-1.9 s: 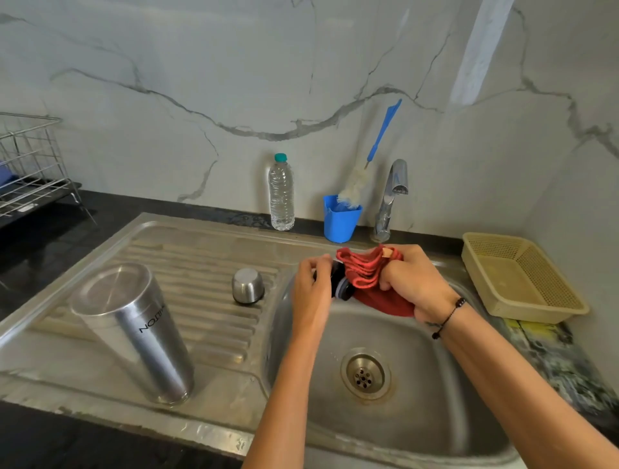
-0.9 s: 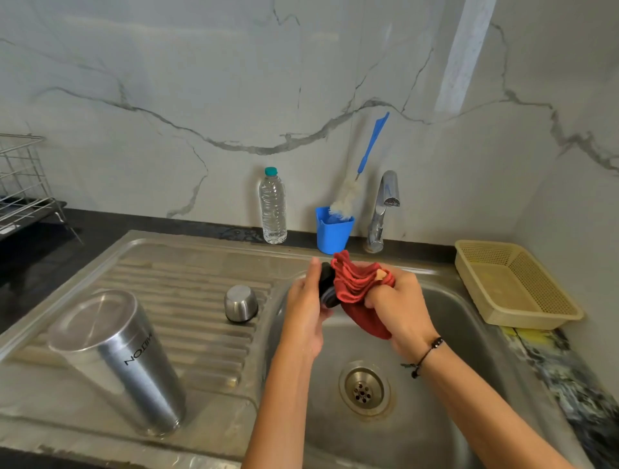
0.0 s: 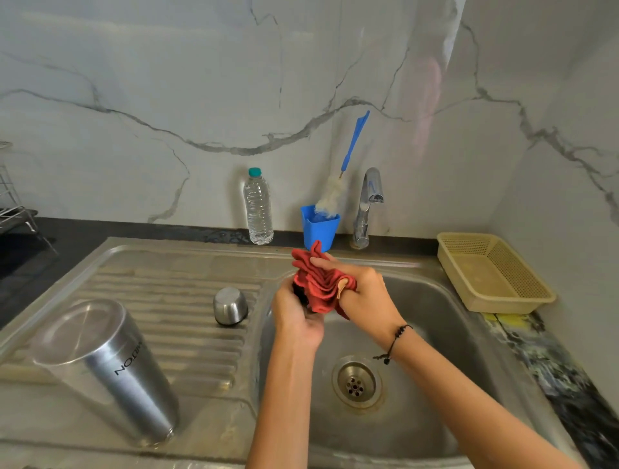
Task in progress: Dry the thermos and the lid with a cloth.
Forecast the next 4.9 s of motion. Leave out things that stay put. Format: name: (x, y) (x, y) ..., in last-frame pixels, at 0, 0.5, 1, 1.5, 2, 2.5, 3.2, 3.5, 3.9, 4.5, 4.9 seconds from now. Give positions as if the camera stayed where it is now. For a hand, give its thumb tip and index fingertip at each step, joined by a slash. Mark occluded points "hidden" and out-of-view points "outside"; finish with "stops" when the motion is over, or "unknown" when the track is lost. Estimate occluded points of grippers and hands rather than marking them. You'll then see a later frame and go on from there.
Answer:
red cloth: (320, 279) (314, 276) (332, 268) (305, 271) (329, 252) (314, 272) (347, 245) (321, 271) (342, 263) (310, 276) (330, 274)
black thermos stopper: (301, 293) (306, 286) (311, 279) hidden hidden hidden (311, 269) (299, 289) (317, 283) (304, 280) (296, 279)
left hand: (302, 275)/(320, 261) (305, 264)/(323, 255) (302, 264)/(324, 259) (299, 263)/(325, 248) (310, 250)/(328, 249) (288, 250)/(317, 244) (295, 257)/(315, 251) (295, 260)/(319, 253) (318, 262)/(325, 264) (301, 272)/(322, 267) (275, 268)/(303, 263)
right hand: (338, 289)/(309, 262) (337, 286)/(308, 252) (342, 271)/(320, 246) (324, 286)/(301, 248) (339, 261)/(324, 228) (336, 293)/(309, 248) (351, 250)/(337, 220) (343, 282)/(314, 246) (355, 256)/(333, 239) (328, 273)/(301, 255) (344, 279)/(321, 252)

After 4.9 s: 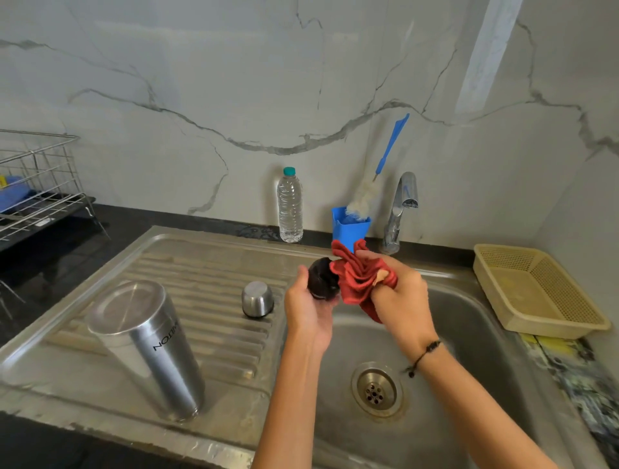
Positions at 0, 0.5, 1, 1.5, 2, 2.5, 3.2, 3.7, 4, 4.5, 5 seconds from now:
red cloth: (358, 277) (342, 279) (295, 311) (296, 309) (298, 309) (306, 297) (369, 258) (307, 283) (324, 280) (370, 244) (335, 261)
black thermos stopper: (323, 278) (313, 278) (249, 312) (244, 319) (236, 323) (233, 328) stops
steel thermos cup lid: (257, 300) (257, 300) (257, 300) (257, 300) (257, 300) (280, 289) (313, 273) (319, 274) (323, 275) (331, 278) (331, 290)
left hand: (303, 266)/(331, 264) (312, 269)/(321, 260) (259, 314)/(242, 294) (254, 337)/(238, 316) (252, 343)/(226, 323) (272, 292)/(253, 273) (316, 270)/(294, 253) (291, 263)/(322, 260) (303, 267)/(316, 263) (322, 256)/(321, 263) (316, 261)/(335, 253)
right hand: (371, 283)/(350, 254) (354, 286)/(338, 254) (310, 313)/(293, 295) (308, 310)/(293, 295) (310, 311)/(297, 298) (318, 300)/(306, 279) (372, 259)/(372, 232) (324, 300)/(303, 274) (345, 292)/(314, 261) (379, 253)/(356, 221) (358, 271)/(326, 243)

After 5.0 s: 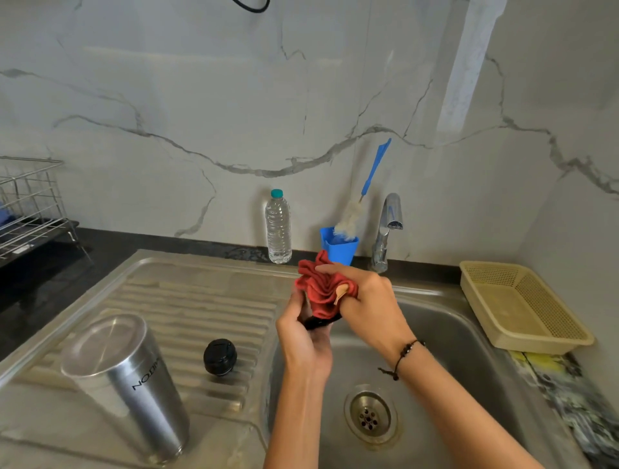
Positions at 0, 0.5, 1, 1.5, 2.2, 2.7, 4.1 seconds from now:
red cloth: (322, 286) (367, 269) (316, 284) (355, 273) (337, 264) (350, 250) (307, 280)
steel thermos cup lid: (318, 316) (324, 302) (327, 298) (331, 293) (315, 283) (322, 279) hidden
left hand: (304, 286)/(322, 277) (315, 282)/(319, 282) (311, 289)/(325, 275) (325, 281)/(334, 279) (309, 276)/(321, 262) (316, 278)/(323, 271) (304, 290)/(316, 279)
right hand: (345, 295)/(313, 268) (370, 281)/(355, 245) (335, 297)/(309, 268) (369, 282)/(346, 252) (354, 270)/(327, 241) (365, 260)/(343, 229) (323, 291)/(305, 260)

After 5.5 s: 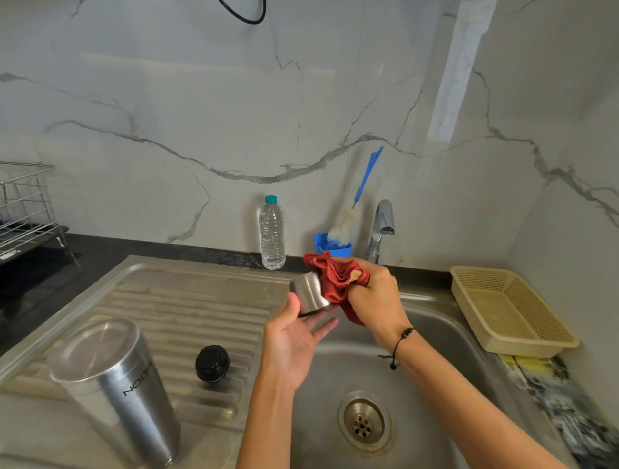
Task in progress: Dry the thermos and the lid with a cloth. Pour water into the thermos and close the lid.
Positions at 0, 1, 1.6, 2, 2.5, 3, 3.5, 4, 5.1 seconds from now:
red cloth: (338, 279) (300, 296) (291, 295) (315, 292) (334, 282) (306, 315) (305, 326) (414, 319) (523, 315)
steel thermos cup lid: (309, 293) (297, 327) (295, 329) (283, 311) (313, 311) (259, 313) (254, 319) (248, 329) (248, 329)
left hand: (307, 288)/(317, 282) (285, 294)/(308, 296) (270, 297)/(295, 293) (263, 299)/(285, 286) (321, 308)/(316, 295) (268, 322)/(246, 305) (261, 328)/(241, 316) (364, 328)/(341, 294) (406, 344)/(383, 307)
right hand: (349, 282)/(326, 259) (320, 293)/(292, 278) (313, 294)/(280, 282) (327, 304)/(308, 272) (333, 286)/(324, 263) (315, 316)/(300, 295) (319, 328)/(301, 314) (411, 321)/(401, 306) (435, 321)/(438, 319)

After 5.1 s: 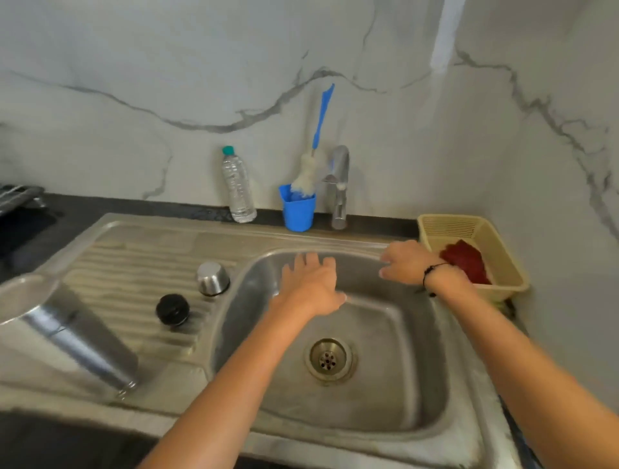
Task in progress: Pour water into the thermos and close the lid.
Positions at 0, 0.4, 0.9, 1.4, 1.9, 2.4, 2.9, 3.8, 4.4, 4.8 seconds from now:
steel thermos body: (66, 337) (66, 337) (87, 334) (52, 277) (47, 302) (51, 313) stops
clear plastic water bottle: (237, 187) (237, 187) (237, 187) (237, 187) (237, 187) (237, 187) (237, 187) (240, 184) (189, 190) (136, 316)
teal bottle cap: (228, 151) (228, 151) (228, 151) (228, 151) (228, 151) (228, 151) (228, 151) (198, 141) (160, 129) (87, 281)
left hand: (343, 290)/(329, 256) outside (67, 335)/(80, 356) (57, 260)/(64, 224) (45, 325)/(24, 280) (42, 338)/(48, 292) (72, 194)/(95, 166) (250, 178)/(230, 168) (203, 180)/(176, 164) (153, 325)/(125, 287)
right hand: (380, 268)/(386, 267) (168, 289)/(186, 305) (99, 302)/(121, 330) (54, 290)/(92, 212) (56, 337)/(74, 266) (56, 348)/(74, 274) (149, 215)/(149, 194) (228, 148)/(232, 149) (145, 123)/(170, 123) (58, 279)/(107, 267)

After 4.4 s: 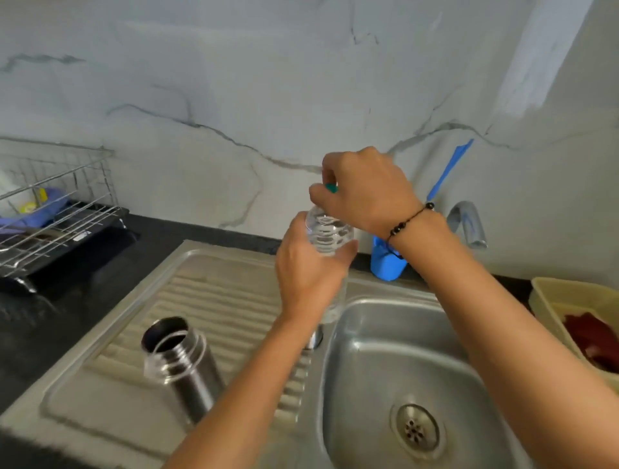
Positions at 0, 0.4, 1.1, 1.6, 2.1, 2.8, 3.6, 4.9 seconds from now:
steel thermos body: (186, 371) (186, 371) (186, 371) (186, 371) (186, 371) (186, 371) (186, 371) (187, 386)
clear plastic water bottle: (330, 247) (280, 396) (265, 435) (268, 431) (267, 429) (267, 429) (275, 350) (264, 287)
teal bottle cap: (331, 189) (272, 372) (236, 407) (221, 423) (281, 394) outside outside outside
left hand: (358, 242)/(328, 221) (316, 417)/(284, 365) outside/(258, 397) outside/(260, 386) outside/(247, 393) outside/(256, 392) (171, 392)/(130, 304) (210, 382)/(182, 325)
right hand: (314, 181)/(330, 180) (242, 363)/(279, 346) (242, 414)/(250, 418) (203, 423)/(223, 379) (282, 397)/(281, 369) outside/(294, 430) (225, 409)/(265, 331) (283, 291)/(230, 249)

